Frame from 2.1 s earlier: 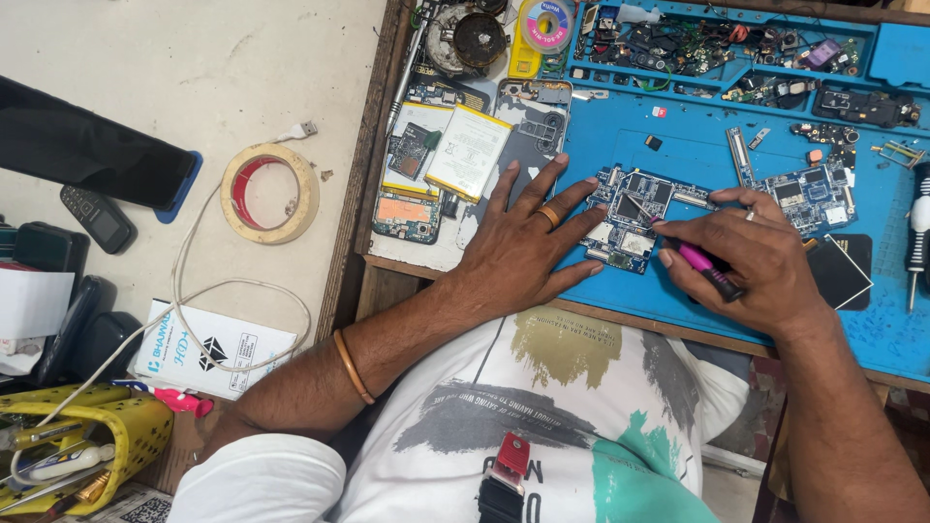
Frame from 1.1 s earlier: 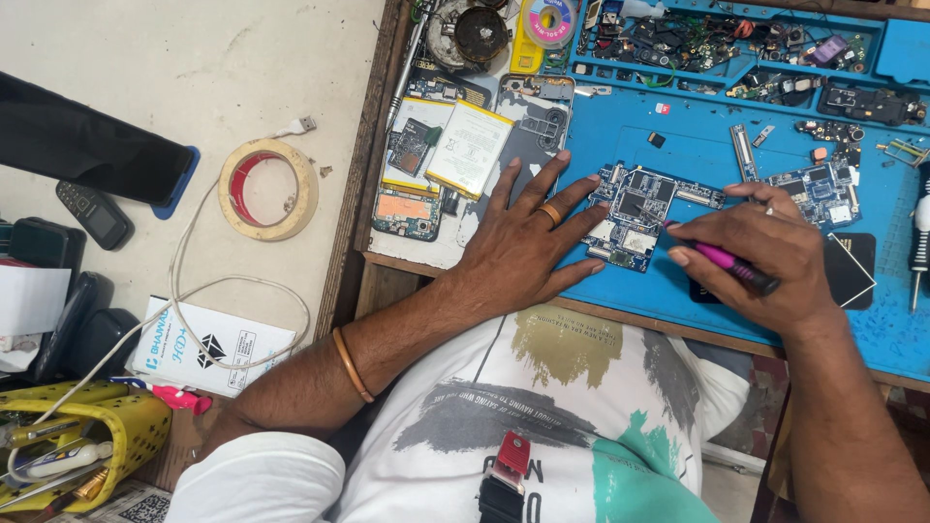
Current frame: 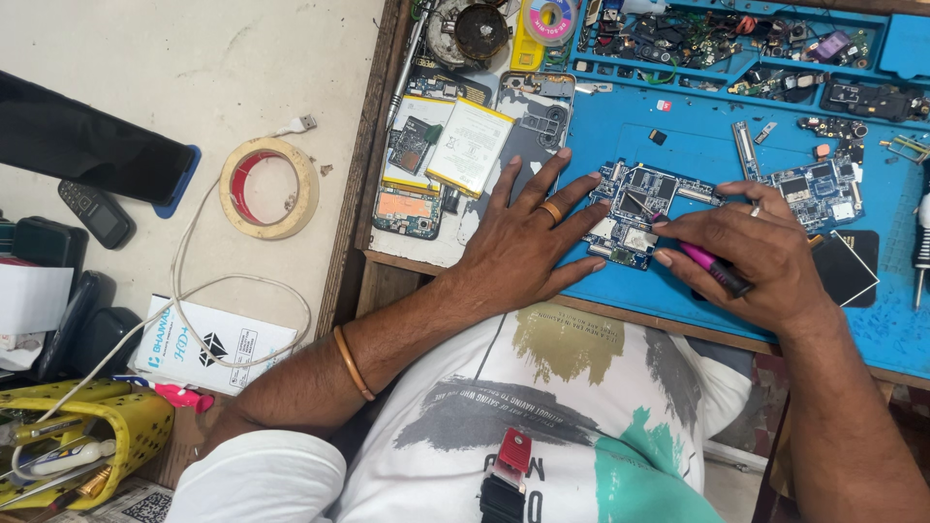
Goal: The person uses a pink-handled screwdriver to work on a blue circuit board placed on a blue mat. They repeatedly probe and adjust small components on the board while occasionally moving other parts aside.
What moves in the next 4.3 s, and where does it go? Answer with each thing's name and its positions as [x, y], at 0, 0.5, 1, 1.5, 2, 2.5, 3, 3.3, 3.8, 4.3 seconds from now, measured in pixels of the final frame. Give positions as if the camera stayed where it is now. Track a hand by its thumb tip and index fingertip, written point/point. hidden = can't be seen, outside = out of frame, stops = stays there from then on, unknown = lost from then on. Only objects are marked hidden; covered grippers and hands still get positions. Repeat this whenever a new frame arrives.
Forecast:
pink-handled screwdriver: [697, 256] [725, 253] [708, 261] [720, 248] [717, 244] [703, 238] [730, 242] [719, 251] [714, 258] [709, 263]
right hand: [662, 258]/[664, 234] [680, 244]/[687, 231] [667, 264]/[672, 244] [677, 246]/[687, 225] [676, 247]/[683, 218] [672, 251]/[672, 211] [693, 235]/[694, 219] [681, 248]/[678, 225] [679, 252]/[680, 238] [675, 257]/[674, 245]

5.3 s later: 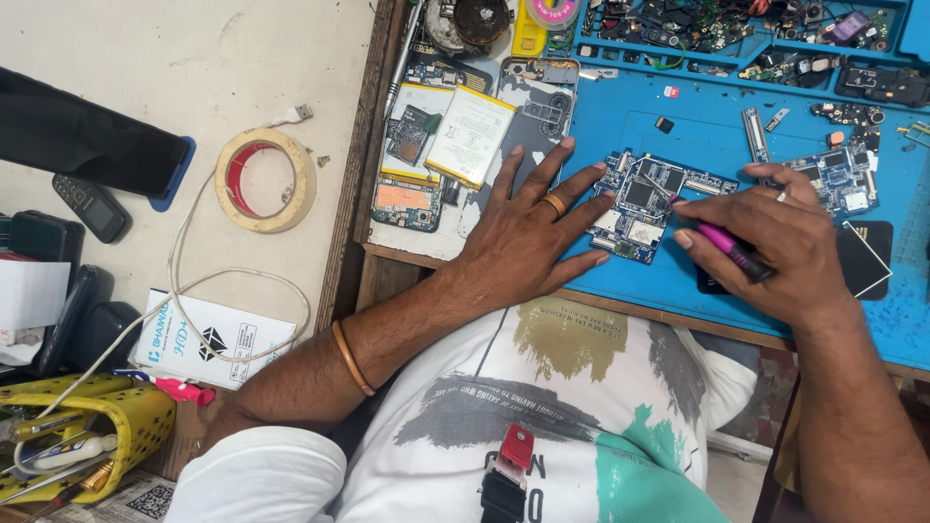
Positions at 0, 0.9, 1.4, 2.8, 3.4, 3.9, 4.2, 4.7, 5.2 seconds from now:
pink-handled screwdriver: [718, 238] [725, 243] [710, 240] [705, 243] [704, 243] [707, 246] [712, 246] [701, 254] [704, 248]
right hand: [678, 238]/[683, 212] [681, 244]/[691, 220] [673, 251]/[675, 221] [666, 251]/[671, 220] [666, 252]/[670, 223] [669, 252]/[674, 228] [671, 248]/[681, 228] [667, 264]/[666, 236] [669, 253]/[667, 229]

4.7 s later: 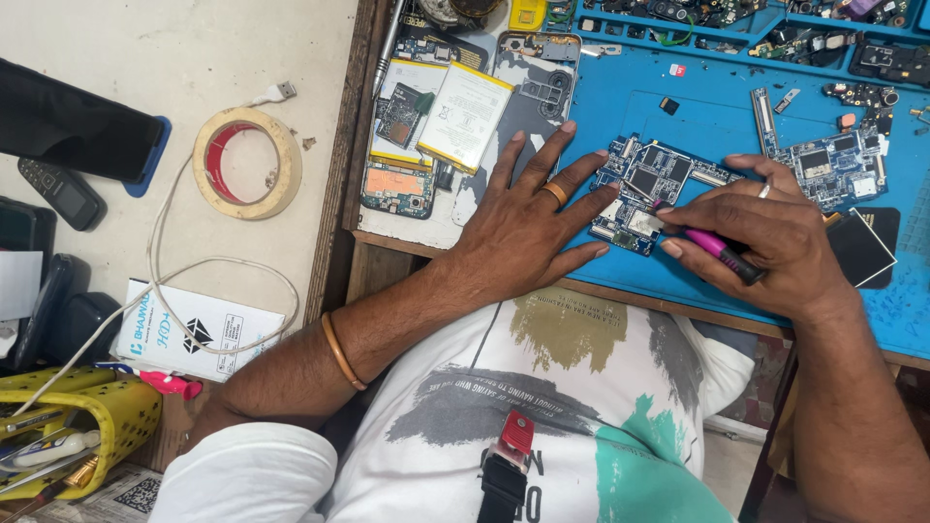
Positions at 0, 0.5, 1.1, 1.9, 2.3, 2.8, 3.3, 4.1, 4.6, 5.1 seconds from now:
pink-handled screwdriver: [705, 241] [708, 235] [722, 242] [716, 229] [716, 225] [706, 234] [711, 223] [711, 227] [707, 229] [711, 242]
right hand: [669, 251]/[669, 222] [672, 240]/[671, 215] [681, 233]/[685, 226] [674, 229]/[681, 207] [676, 222]/[683, 202] [667, 238]/[673, 216] [670, 224]/[682, 204] [670, 231]/[682, 203] [668, 229]/[679, 206] [670, 242]/[683, 222]

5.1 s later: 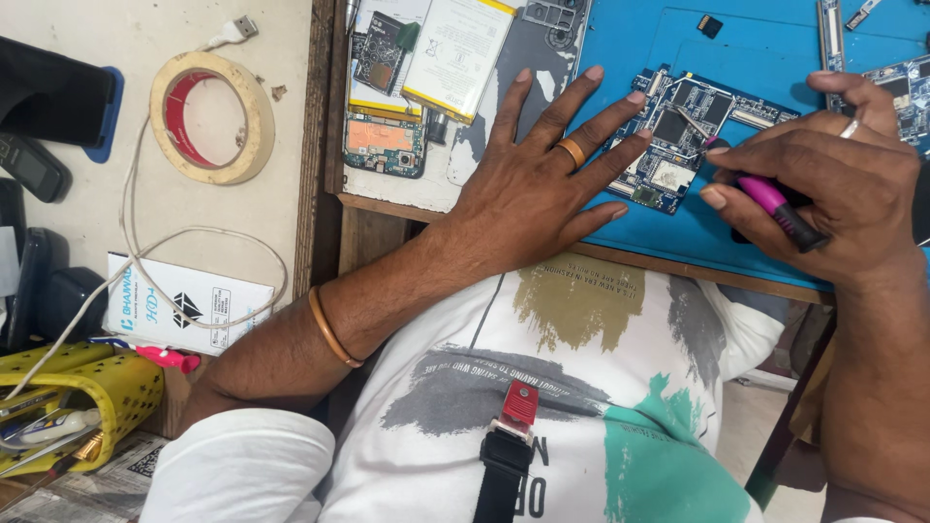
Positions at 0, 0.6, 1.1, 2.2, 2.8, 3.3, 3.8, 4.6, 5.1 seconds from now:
left hand: [623, 218]/[645, 144] [623, 219]/[643, 145] [623, 219]/[642, 145] [622, 218]/[645, 147] [621, 218]/[646, 165] stops

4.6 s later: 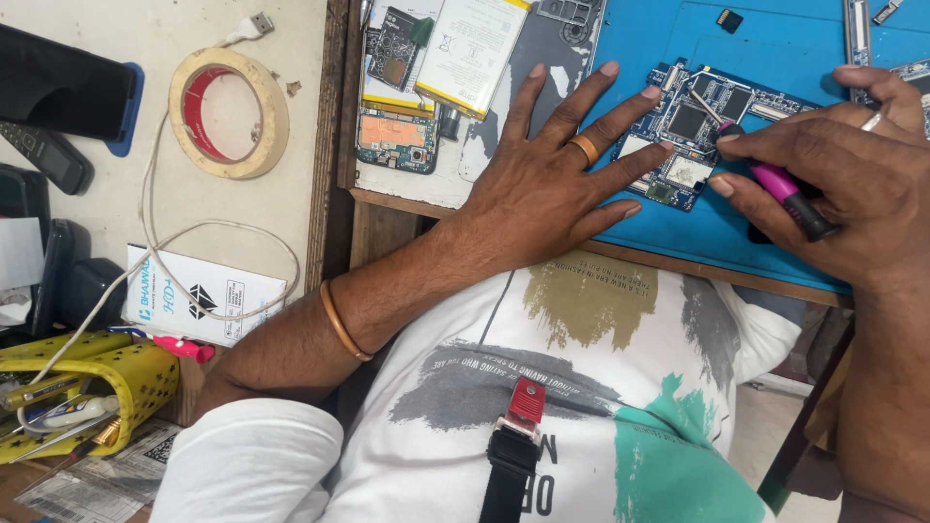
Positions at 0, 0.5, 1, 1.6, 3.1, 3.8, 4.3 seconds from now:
pink-handled screwdriver: [772, 179] [772, 180] [773, 179] [772, 178] [775, 177] [772, 180] [799, 185]
right hand: [716, 185]/[739, 159] [717, 185]/[741, 160] [717, 185]/[740, 160] [716, 185]/[738, 158] [717, 177]/[736, 151] [721, 180]/[736, 157] [741, 169]/[756, 167]

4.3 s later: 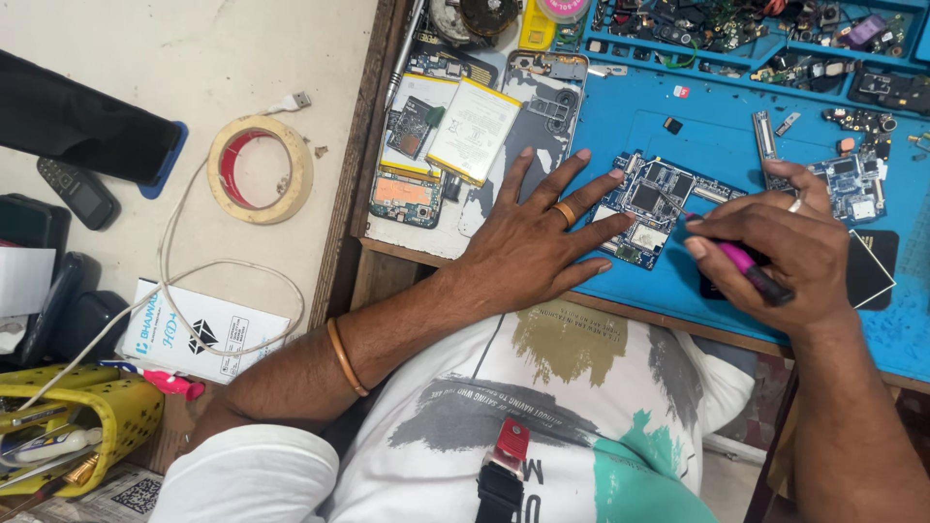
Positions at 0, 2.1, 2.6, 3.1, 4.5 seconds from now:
pink-handled screwdriver: [734, 254] [747, 233] [737, 236] [770, 240] [773, 223]
blue L-shaped circuit board: [652, 202] [652, 202] [652, 202] [652, 202] [676, 165]
right hand: [688, 240]/[700, 239] [706, 232]/[705, 222] [691, 234]/[695, 225] [720, 234]/[727, 211] [734, 218]/[738, 198]

